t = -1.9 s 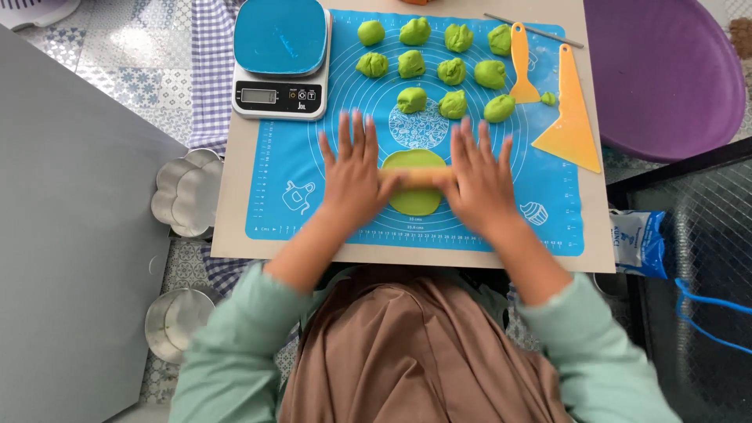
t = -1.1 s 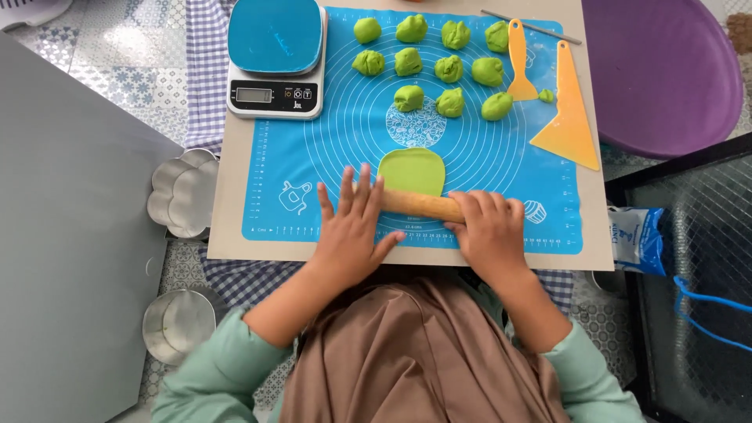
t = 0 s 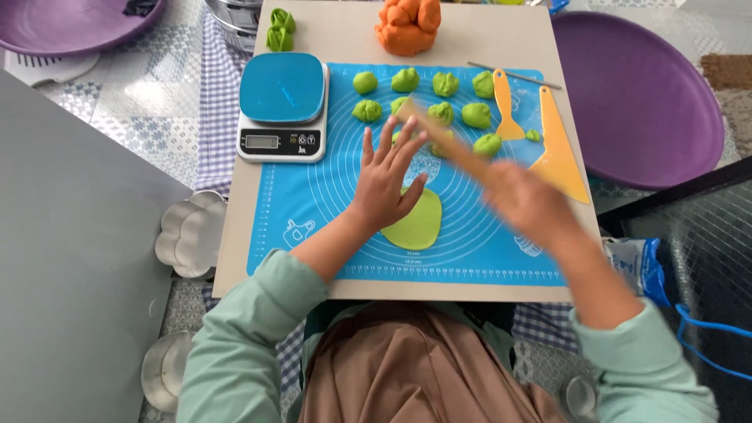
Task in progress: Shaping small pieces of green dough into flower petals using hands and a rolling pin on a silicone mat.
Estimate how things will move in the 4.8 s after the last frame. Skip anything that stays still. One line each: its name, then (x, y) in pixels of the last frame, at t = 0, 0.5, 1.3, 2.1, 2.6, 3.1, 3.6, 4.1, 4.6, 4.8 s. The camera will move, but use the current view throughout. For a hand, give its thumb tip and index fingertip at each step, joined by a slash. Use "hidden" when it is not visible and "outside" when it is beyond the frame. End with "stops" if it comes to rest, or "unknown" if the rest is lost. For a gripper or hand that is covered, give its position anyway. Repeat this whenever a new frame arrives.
wooden rolling pin: (458, 153) (496, 48) (506, 54) stops
left hand: (428, 174)/(427, 133) (420, 186)/(422, 164) (419, 189)/(420, 167) (422, 196)/(418, 186) (420, 193)/(419, 190) (420, 206)/(423, 201) (415, 187)/(422, 183) (378, 139)/(374, 144) (403, 199)/(404, 186) (408, 193)/(409, 187)
right hand: (484, 198)/(491, 173) (510, 68)/(516, 51) (521, 68)/(526, 47) (540, 71)/(525, 53) (530, 69)/(526, 47) (500, 77)/(499, 62) (422, 222)/(416, 213) (427, 209)/(428, 185) (416, 196)/(412, 176) (413, 200)/(409, 183)

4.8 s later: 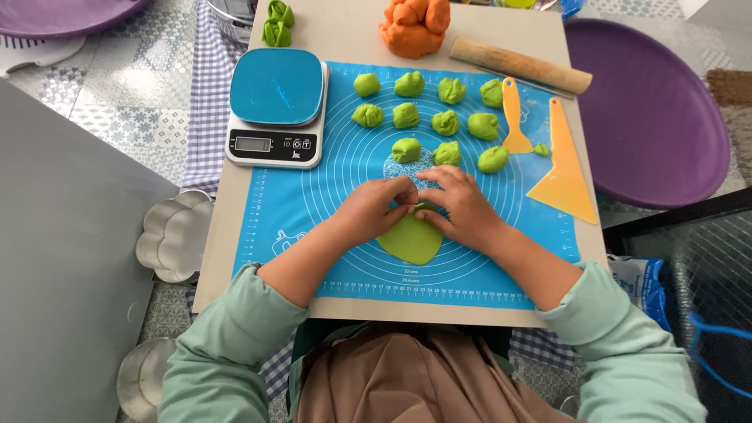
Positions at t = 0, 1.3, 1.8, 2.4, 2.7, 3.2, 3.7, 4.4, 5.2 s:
flattened green dough piece: (411, 234) (406, 254) (413, 233) (428, 227) (405, 241) stops
left hand: (411, 210)/(411, 203) (395, 233)/(397, 222) (407, 218)/(408, 213) (412, 220)/(415, 219) (406, 215)/(408, 211) (401, 217)/(401, 216) (403, 215)/(404, 214) (405, 220)/(416, 208) (410, 224)/(429, 195)
right hand: (415, 216)/(411, 197) (407, 239)/(402, 211) (420, 221)/(418, 222) (443, 209)/(446, 225) (420, 214)/(419, 196) (420, 218)/(420, 220) (420, 218)/(425, 222) (414, 231)/(424, 222) (416, 225)/(427, 212)

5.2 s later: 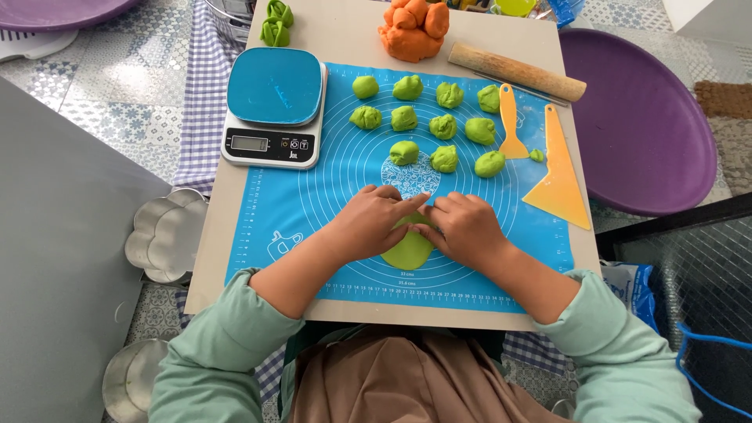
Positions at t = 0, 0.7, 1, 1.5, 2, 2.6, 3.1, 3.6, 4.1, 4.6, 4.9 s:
small orange plastic spatula: (509, 121) (509, 121) (509, 121) (509, 121) (509, 121) (509, 121) (509, 121) (509, 121) (514, 123) (550, 114) (507, 164)
left hand: (407, 225)/(427, 196) (408, 226)/(427, 194) (422, 235)/(436, 188) (445, 256)/(443, 200) (449, 259)/(452, 197) (450, 248)/(450, 190) (414, 192)/(416, 161) (397, 171)/(408, 158) (395, 171)/(409, 162) (394, 169)/(409, 162) (383, 161)/(396, 155)
right hand: (414, 227)/(425, 214) (414, 227)/(423, 215) (423, 217)/(435, 212) (466, 175)/(465, 165) (523, 148)/(532, 130) (530, 163)/(529, 142) (535, 161)/(530, 150) (525, 154)/(525, 133) (510, 137)/(529, 103) (534, 128)/(537, 126) (480, 167)/(485, 178)

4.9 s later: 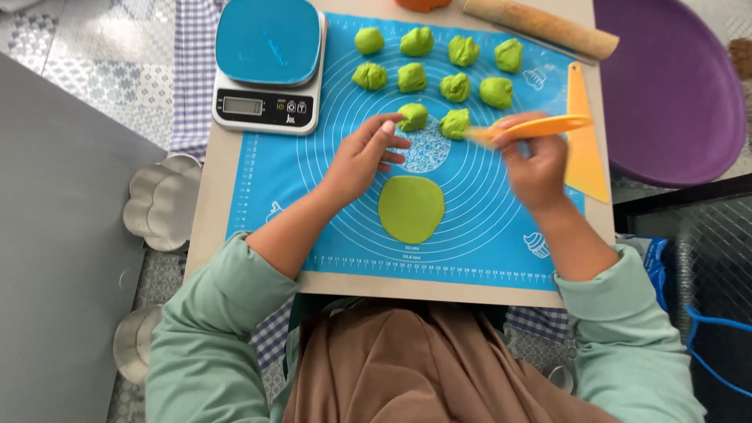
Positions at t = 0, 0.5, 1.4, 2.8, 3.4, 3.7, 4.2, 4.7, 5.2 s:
flattened green dough piece: (411, 209) (411, 209) (411, 209) (415, 216) (415, 216) (416, 223) (415, 224) (444, 194) (418, 166)
small orange plastic spatula: (529, 129) (474, 140) (478, 133) (478, 134) (484, 138) (486, 139) (446, 147) stops
left hand: (388, 125)/(403, 118) (404, 140)/(412, 131) (415, 181)/(423, 157) (419, 199)/(419, 190) (416, 190)/(416, 187) (419, 209)/(422, 195) (416, 201)/(424, 195) (433, 194)/(455, 161) (399, 138)/(421, 127)
right hand: (495, 133)/(500, 145) (463, 154)/(471, 149) (471, 148)/(477, 140) (471, 148)/(476, 141) (473, 145)/(485, 144) (480, 140)/(492, 109) (459, 158)/(457, 128) (440, 183)/(441, 171) (539, 146)/(541, 136)

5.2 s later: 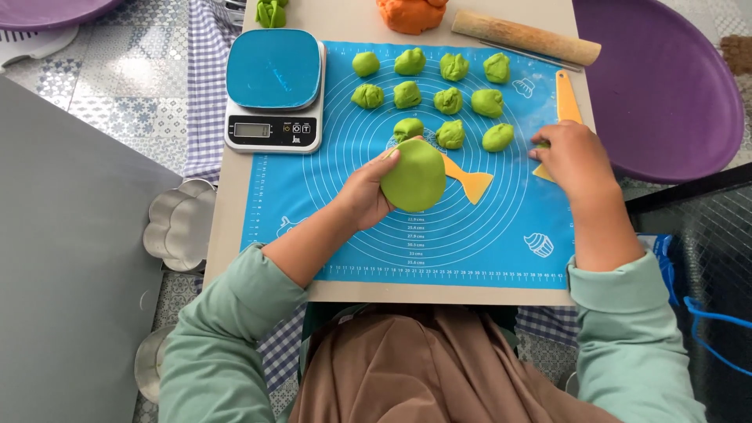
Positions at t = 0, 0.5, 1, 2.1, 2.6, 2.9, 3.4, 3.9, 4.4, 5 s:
flattened green dough piece: (414, 175) (424, 191) (421, 188) (416, 178) (417, 179) (423, 187) (425, 191) (428, 191) (426, 193) (436, 208)
tiny green dough scrap: (543, 143) (429, 186) (424, 185) (418, 174) (421, 181) hidden hidden hidden hidden hidden
left hand: (396, 151)/(417, 141) (376, 149)/(427, 161) (377, 150)/(424, 156) (410, 173)/(415, 138) (416, 186)/(420, 154) (424, 187)/(439, 162) (426, 190)/(446, 172) (425, 196)/(439, 162) (419, 198)/(435, 163) (424, 181)/(450, 184)
right hand: (532, 152)/(534, 142) (428, 184)/(424, 183) (423, 184)/(424, 182) (416, 213)/(417, 178) (425, 199)/(423, 194) (433, 188)/(436, 182) (437, 185)/(442, 178) (435, 189)/(437, 181) (432, 193)/(433, 189) (443, 215)/(427, 198)

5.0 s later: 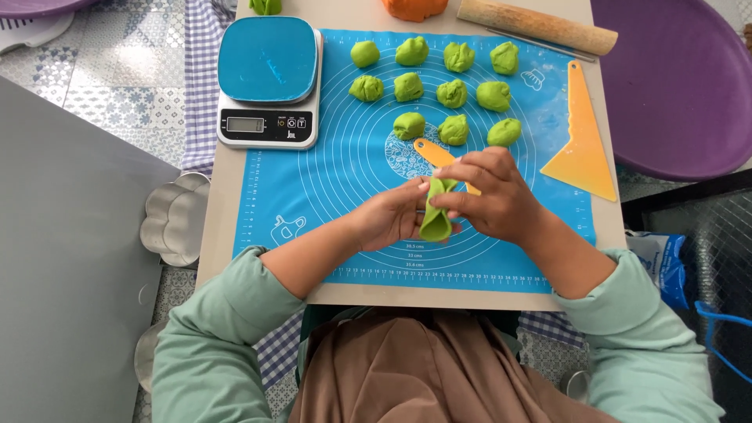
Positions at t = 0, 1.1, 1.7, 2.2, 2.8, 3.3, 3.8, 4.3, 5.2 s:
flattened green dough piece: (437, 210) (430, 187) (434, 188) (429, 187) (426, 180) (435, 178) (437, 177) (437, 183) (432, 188)
left hand: (425, 182)/(452, 184) (423, 184)/(428, 163) (432, 196)/(432, 167) (429, 192)/(425, 163) (430, 187)/(419, 163) (430, 190)/(425, 157) (437, 191)/(434, 161) (440, 189)/(443, 172) (438, 185)/(439, 174)
right hand: (443, 220)/(427, 201) (443, 188)/(438, 179) (443, 188)/(443, 188) (442, 188)/(443, 184) (442, 186)/(451, 180) (446, 178)/(456, 176) (444, 184)/(456, 172) (444, 183)/(453, 184) (442, 196)/(438, 156)

